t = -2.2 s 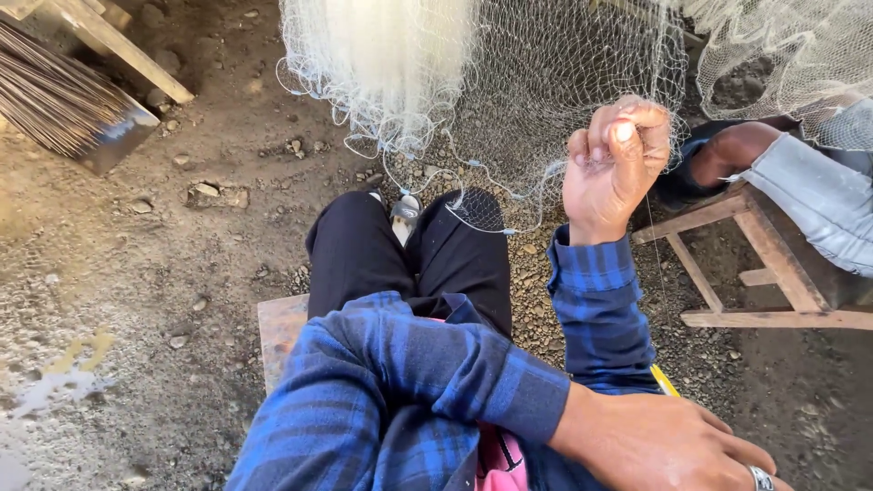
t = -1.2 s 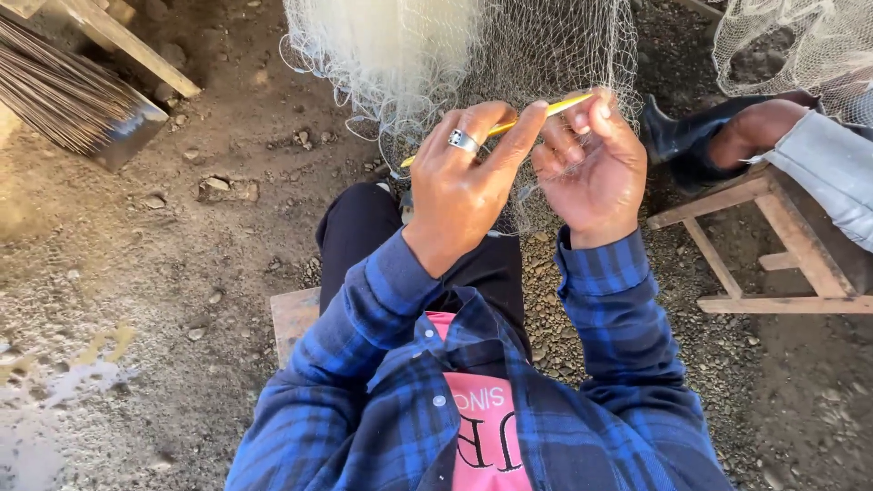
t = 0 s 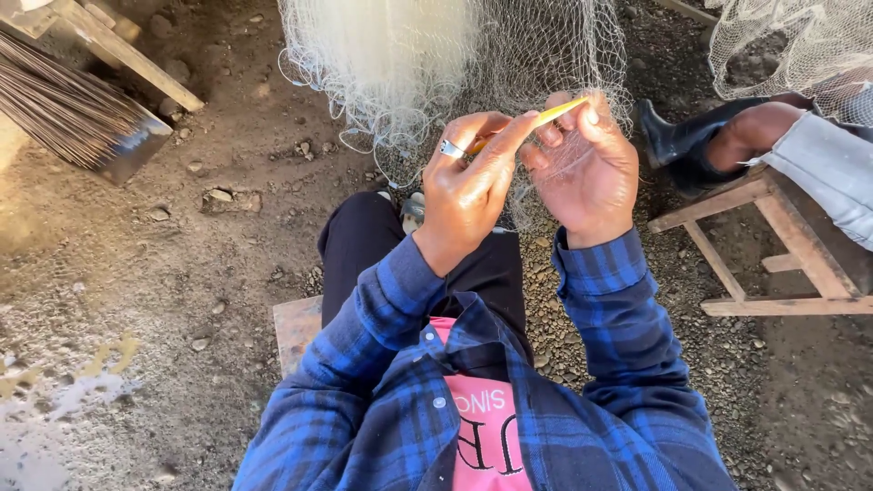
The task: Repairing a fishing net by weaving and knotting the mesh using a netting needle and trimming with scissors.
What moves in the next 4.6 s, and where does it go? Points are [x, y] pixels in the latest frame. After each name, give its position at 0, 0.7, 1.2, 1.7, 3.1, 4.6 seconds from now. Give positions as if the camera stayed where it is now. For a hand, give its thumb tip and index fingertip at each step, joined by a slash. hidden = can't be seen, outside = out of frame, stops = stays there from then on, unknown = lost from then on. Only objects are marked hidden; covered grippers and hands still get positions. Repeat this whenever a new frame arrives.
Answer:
yellow netting needle: [525, 125] [553, 64] [512, 32] [431, 97] [481, 302] [518, 335]
white fishing net: [471, 68] [454, 53] [521, 94] [460, 43] [466, 86] [469, 83]
left hand: [499, 141]/[529, 117] [537, 81]/[552, 58] [483, 47]/[504, 16] [538, 133]/[541, 141] [486, 303]/[490, 296] [560, 347]/[568, 349]
right hand: [580, 113]/[583, 128] [550, 81]/[553, 97] [546, 77]/[550, 85] [531, 96]/[541, 97] [540, 128]/[542, 121] [594, 100]/[582, 108]

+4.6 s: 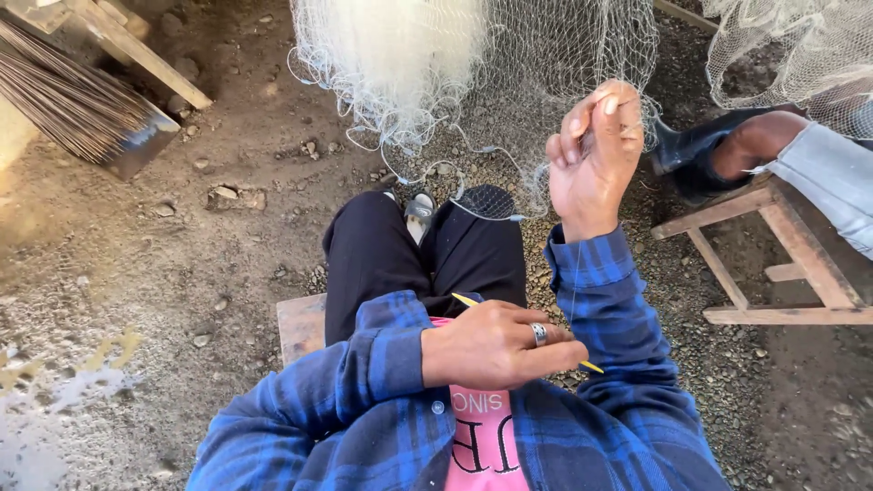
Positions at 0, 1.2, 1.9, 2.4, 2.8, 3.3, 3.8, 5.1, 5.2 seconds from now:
yellow netting needle: [527, 333] [587, 380] [595, 366] [604, 353] [508, 88] [518, 71] [540, 79] [601, 459] [602, 462]
white fishing net: [484, 82] [492, 84] [494, 86] [496, 85] [505, 41] [555, 35] [570, 37] [499, 94] [500, 95]
left hand: [569, 345]/[576, 347] [616, 394]/[647, 410] [627, 369]/[655, 388] [656, 373]/[682, 365] [550, 78]/[576, 91] [574, 66]/[590, 87] [598, 96]/[610, 98] [601, 444]/[609, 442] [600, 447]/[609, 448]
right hand: [608, 101]/[595, 109] [594, 125]/[603, 130] [635, 122]/[622, 121] [632, 121]/[620, 121] [634, 123]/[614, 126] [634, 126]/[615, 127] [614, 127]/[606, 129] [641, 108]/[629, 109] [643, 107]/[628, 108]

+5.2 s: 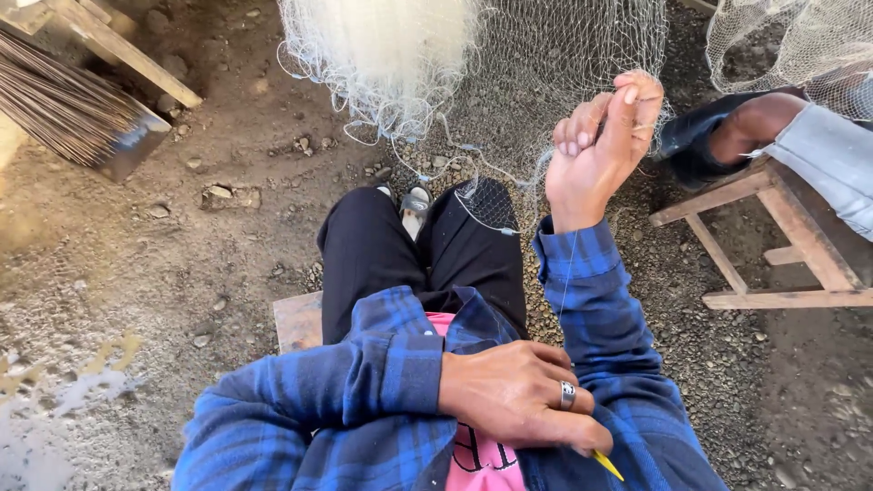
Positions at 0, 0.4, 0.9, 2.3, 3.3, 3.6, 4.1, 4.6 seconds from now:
yellow netting needle: [596, 454] [587, 446] [588, 481] outside [396, 235] [480, 171] [567, 148] [547, 174]
white fishing net: [484, 82] [485, 84] [484, 83] [474, 82] [486, 59] [505, 37] [565, 21] [559, 37]
left hand: [594, 440]/[603, 440] [577, 445]/[598, 446] [571, 464]/[597, 466] [596, 479]/[624, 480] [394, 212]/[407, 208] [448, 174]/[462, 174] [527, 180]/[525, 156] [484, 213]/[496, 177]
right hand: [632, 90]/[616, 91] [623, 92]/[608, 100] [629, 81]/[614, 88] [571, 112]/[579, 109] [633, 63]/[632, 71] [675, 42]/[664, 45] [730, 32]/[719, 33] [699, 30]/[700, 32]

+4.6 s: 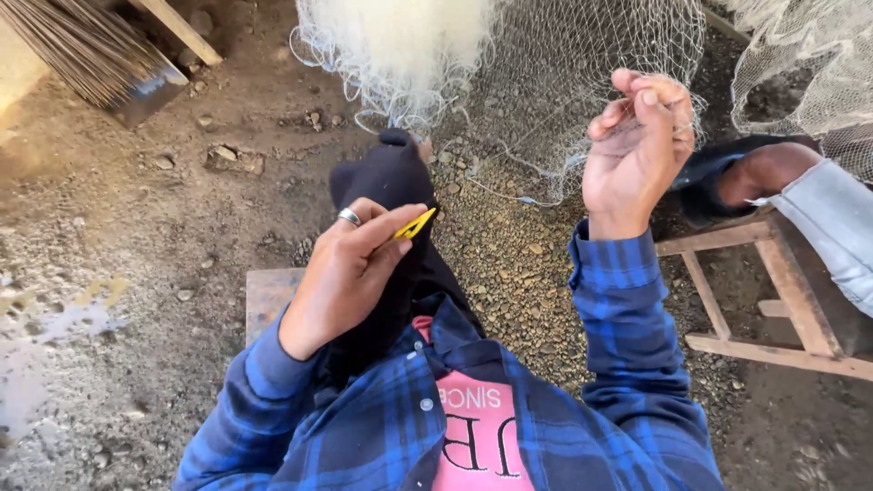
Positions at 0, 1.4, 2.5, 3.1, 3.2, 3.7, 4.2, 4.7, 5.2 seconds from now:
yellow netting needle: [412, 228] [353, 265] [408, 242] stops
green-handled scissors: [276, 334] [276, 334] [283, 319] [291, 317] [291, 315] [312, 290] [375, 217] [533, 239] [539, 230]
white fishing net: [505, 75] [436, 89] [414, 93] [434, 82] [445, 85] [473, 82] [468, 86] [469, 78] [465, 73]
left hand: [405, 239]/[422, 205] [378, 274]/[376, 251] [287, 333]/[274, 322] [296, 337]/[283, 318] [298, 330]/[289, 322] [296, 318]/[297, 304] [379, 250]/[383, 204] [531, 285]/[565, 239] [538, 272]/[568, 233]
right hand: [639, 92]/[640, 95] [527, 105]/[522, 111] [510, 127]/[510, 131] [545, 145]/[569, 103] [573, 140]/[597, 102] [597, 138]/[705, 109] [671, 170]/[686, 143] [657, 181]/[657, 173] [650, 172]/[645, 164]

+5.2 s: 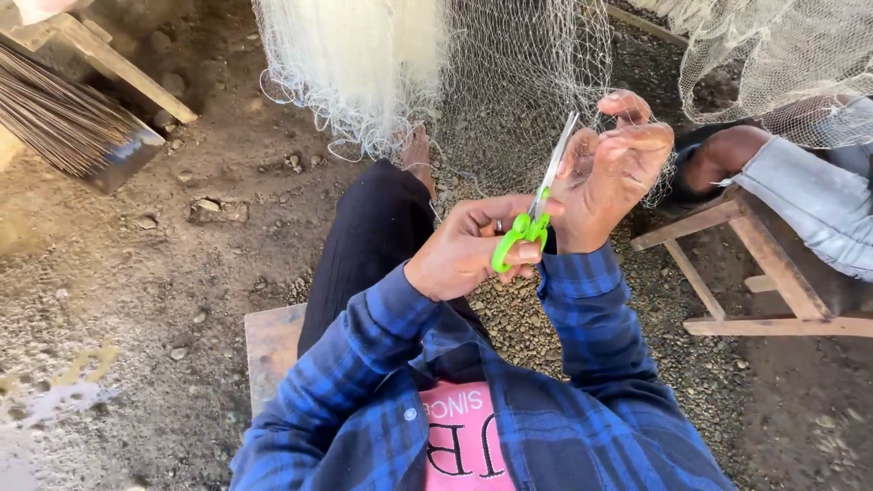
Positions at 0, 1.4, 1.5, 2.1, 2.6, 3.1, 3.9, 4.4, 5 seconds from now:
yellow netting needle: [414, 246] [414, 246] [414, 246] [414, 246] [414, 246] [552, 289] [477, 264] [346, 233] [230, 290]
green-handled scissors: [536, 207] [520, 208] [520, 209] [281, 299] [277, 336] [271, 391] stops
white fishing net: [450, 82] [446, 82] [446, 82] [445, 104] [428, 102] [443, 98] [461, 105] [455, 103] [433, 101]
left hand: [539, 252]/[560, 215] [527, 252]/[536, 199] [527, 252]/[537, 200] [298, 308]/[283, 301] [297, 334]/[295, 330] [560, 293]/[568, 255] [461, 197]/[486, 217] [281, 190]/[296, 183] [174, 259]/[185, 241]
right hand: [623, 144]/[618, 139] [601, 145]/[592, 150] [598, 146]/[589, 151] [590, 142]/[593, 142] [660, 123]/[659, 129] [671, 150]/[685, 143] [804, 140]/[785, 136] [711, 102]/[690, 103] [683, 99]/[680, 105]

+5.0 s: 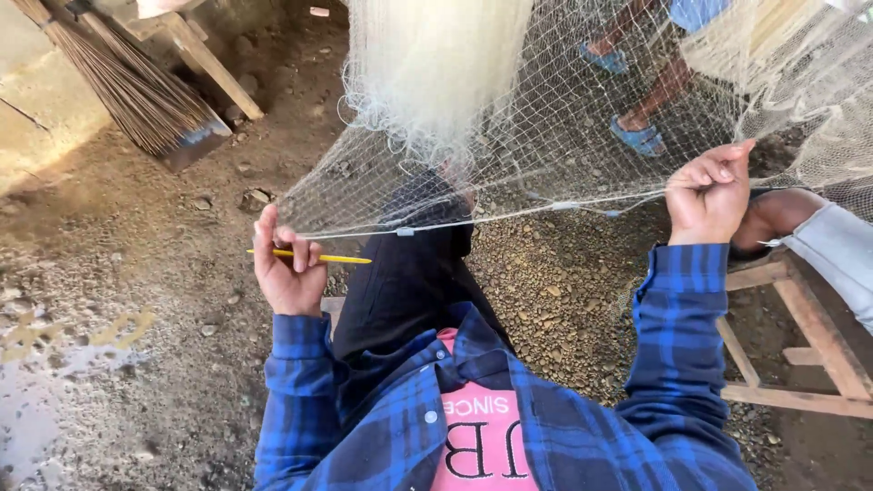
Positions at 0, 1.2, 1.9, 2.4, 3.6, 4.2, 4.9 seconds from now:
yellow netting needle: [310, 256] [299, 299] [367, 306] [338, 304] [299, 290] [256, 280] [212, 272]
white fishing net: [511, 116] [509, 129] [516, 132] [530, 134] [513, 129] [511, 131] [508, 120]
left hand: [259, 225]/[270, 211] [293, 265]/[299, 257] [376, 278]/[378, 283] [344, 298]/[371, 301] [329, 273]/[320, 277] [289, 260]/[278, 264] [243, 247]/[232, 252]
right hand: [749, 145]/[745, 149] [685, 154]/[702, 172] [782, 112]/[778, 129] [847, 115]/[833, 135] [860, 163]/[860, 170] [870, 141]/[862, 137] [814, 146]/[798, 148]

